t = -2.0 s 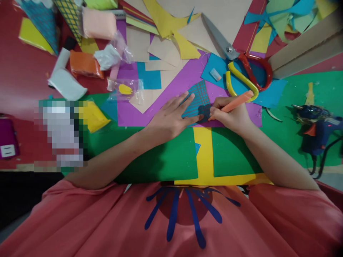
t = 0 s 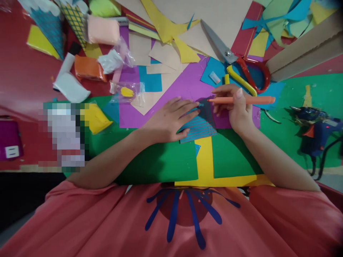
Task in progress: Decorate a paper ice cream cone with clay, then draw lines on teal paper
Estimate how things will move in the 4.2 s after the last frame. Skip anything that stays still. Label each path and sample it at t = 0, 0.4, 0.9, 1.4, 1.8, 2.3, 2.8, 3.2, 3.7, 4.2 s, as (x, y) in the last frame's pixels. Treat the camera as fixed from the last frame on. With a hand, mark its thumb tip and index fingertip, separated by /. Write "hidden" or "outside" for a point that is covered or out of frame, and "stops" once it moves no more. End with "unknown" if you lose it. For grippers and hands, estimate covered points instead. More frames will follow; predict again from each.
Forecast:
orange marker pen: (242, 101) (231, 103) (228, 104) (229, 106) (229, 107) (236, 101) (228, 103) (227, 104) (228, 105) (233, 103)
teal paper piece with orange grid lines: (197, 123) (198, 125) (198, 125) (199, 125) (199, 125) (197, 117) stops
left hand: (188, 128)/(199, 113) (188, 129)/(200, 116) (188, 129)/(199, 117) (189, 129)/(199, 117) (189, 127)/(198, 116) (189, 124)/(197, 113) (190, 121)/(198, 113) stops
right hand: (236, 86)/(214, 95) (211, 98)/(213, 105) (205, 100)/(212, 108) (206, 102)/(212, 111) (205, 105)/(215, 114) (216, 94)/(214, 104) (205, 100)/(208, 104) (204, 101)/(208, 106) (204, 102)/(211, 111) (207, 99)/(214, 111)

